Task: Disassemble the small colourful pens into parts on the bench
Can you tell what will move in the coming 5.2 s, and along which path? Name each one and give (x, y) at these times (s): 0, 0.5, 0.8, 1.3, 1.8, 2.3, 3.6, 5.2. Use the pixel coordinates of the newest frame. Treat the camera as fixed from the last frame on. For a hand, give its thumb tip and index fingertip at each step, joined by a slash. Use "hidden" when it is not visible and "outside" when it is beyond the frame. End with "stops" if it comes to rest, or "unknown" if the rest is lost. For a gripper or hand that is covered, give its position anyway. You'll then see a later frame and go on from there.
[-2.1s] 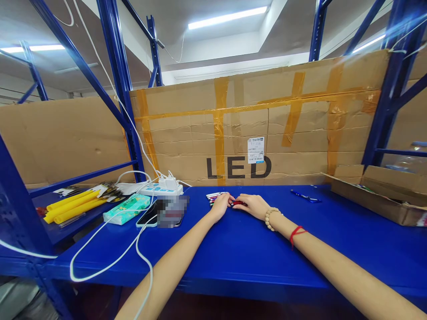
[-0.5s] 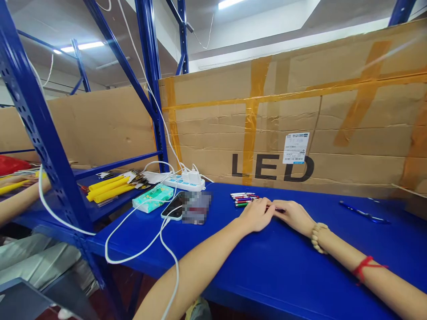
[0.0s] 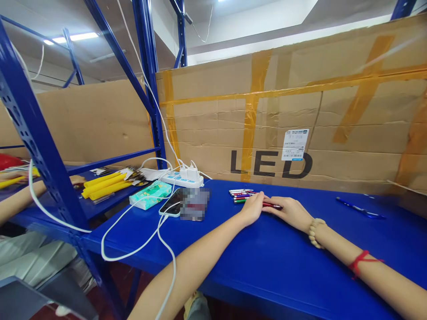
left hand: (262, 192)/(272, 201) (254, 188)/(268, 197) (255, 187)/(267, 196) (256, 188)/(268, 197) (257, 189)/(269, 198) (258, 189)/(269, 200) (259, 189)/(273, 200) (270, 206)/(268, 202)
right hand: (263, 207)/(259, 204) (261, 208)/(256, 203) (261, 208)/(255, 202) (261, 209)/(257, 203) (262, 206)/(255, 200) (260, 209)/(259, 206) (264, 202)/(257, 199) (287, 197)/(283, 191)

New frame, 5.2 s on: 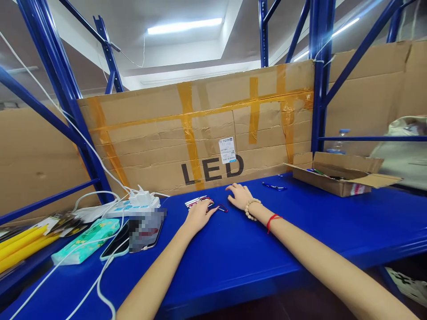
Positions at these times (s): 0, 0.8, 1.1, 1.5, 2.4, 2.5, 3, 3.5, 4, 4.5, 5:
blue pen: (274, 187) (245, 193) (233, 196) (229, 200) (211, 205) (211, 205) (209, 203) (209, 207) stops
left hand: (215, 208)/(216, 204) (203, 208)/(207, 203) (210, 206)/(213, 204) (213, 212)/(217, 211) (209, 198)/(212, 201) (210, 199)/(212, 204) (206, 197)/(208, 214) (207, 199)/(209, 215) (206, 197)/(211, 204) (205, 194)/(213, 198) (206, 195)/(216, 199)

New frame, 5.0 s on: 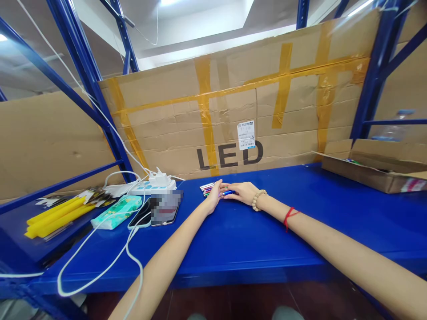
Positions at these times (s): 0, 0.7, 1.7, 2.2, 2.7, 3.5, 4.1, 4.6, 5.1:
left hand: (222, 180)/(232, 185) (219, 180)/(230, 185) (226, 182)/(234, 190) (226, 182)/(233, 189) (223, 181)/(233, 190) (234, 191)/(235, 191) (229, 186)/(229, 192) (234, 194)/(231, 193) (226, 190)/(225, 188)
right hand: (224, 196)/(223, 191) (226, 197)/(224, 191) (224, 198)/(222, 191) (225, 195)/(223, 190) (225, 196)/(221, 189) (225, 200)/(225, 193) (238, 200)/(230, 187) (244, 195)/(242, 194) (232, 190)/(231, 193)

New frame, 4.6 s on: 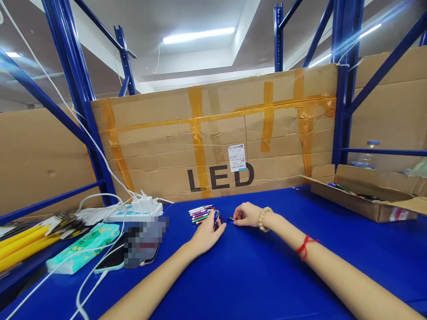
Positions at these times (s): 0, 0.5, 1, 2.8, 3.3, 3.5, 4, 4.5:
blue pen: (216, 218) (213, 214) (209, 214) (207, 211) stops
left hand: (225, 222)/(222, 221) (217, 218)/(216, 215) (222, 216)/(214, 215) (215, 209)/(212, 214) (213, 206)/(208, 211) (213, 207)/(208, 211) (215, 209)/(211, 213) (216, 210)/(212, 213)
right hand: (236, 224)/(234, 221) (223, 217)/(222, 220) (219, 213)/(215, 215) (218, 214)/(220, 222) (218, 215)/(210, 210) (218, 215)/(211, 211) (217, 217)/(212, 219) (217, 218)/(215, 221)

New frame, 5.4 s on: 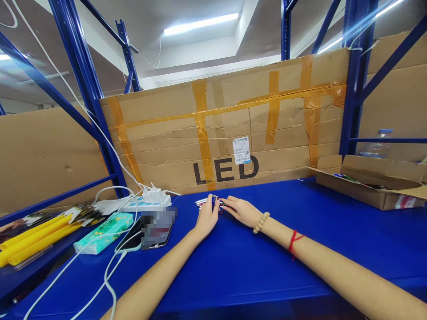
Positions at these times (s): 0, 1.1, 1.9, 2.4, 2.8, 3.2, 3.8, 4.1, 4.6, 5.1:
left hand: (220, 201)/(218, 204) (221, 200)/(217, 200) (231, 211)/(218, 202) (226, 207)/(216, 201) (225, 209)/(218, 202) (221, 209)/(220, 203) (226, 206)/(217, 204) (229, 210)/(216, 203) (229, 208)/(219, 203) (221, 206)/(223, 214)
right hand: (223, 207)/(219, 206) (224, 202)/(222, 204) (225, 201)/(220, 198) (235, 202)/(236, 203) (223, 201)/(225, 209) (220, 207)/(219, 206) (220, 204)/(221, 206) (220, 207)/(222, 209) (224, 204)/(225, 207) (222, 203)/(222, 206)

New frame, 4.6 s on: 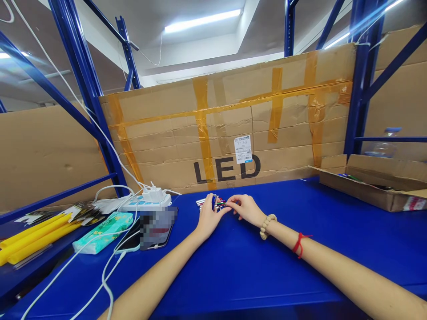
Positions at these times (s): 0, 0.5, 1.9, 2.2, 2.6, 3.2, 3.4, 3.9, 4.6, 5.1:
blue pen: (215, 203) (216, 208) (221, 215) (218, 212) (210, 204) (209, 204) (209, 204) (211, 204) (216, 207) (216, 207)
left hand: (230, 208)/(220, 203) (222, 206)/(224, 214) (221, 215)/(222, 221) (220, 211)/(224, 216) (215, 200)/(216, 210) (218, 195)/(217, 205) (219, 196)/(218, 204) (221, 196)/(221, 205) (226, 201)/(220, 212) (226, 202)/(219, 212)
right hand: (225, 204)/(225, 207) (223, 203)/(223, 206) (220, 212)/(230, 218) (219, 208)/(226, 213) (236, 206)/(237, 203) (242, 207)/(239, 208) (239, 208)/(240, 210) (232, 205)/(232, 206) (227, 210)/(225, 207) (226, 209)/(228, 212)

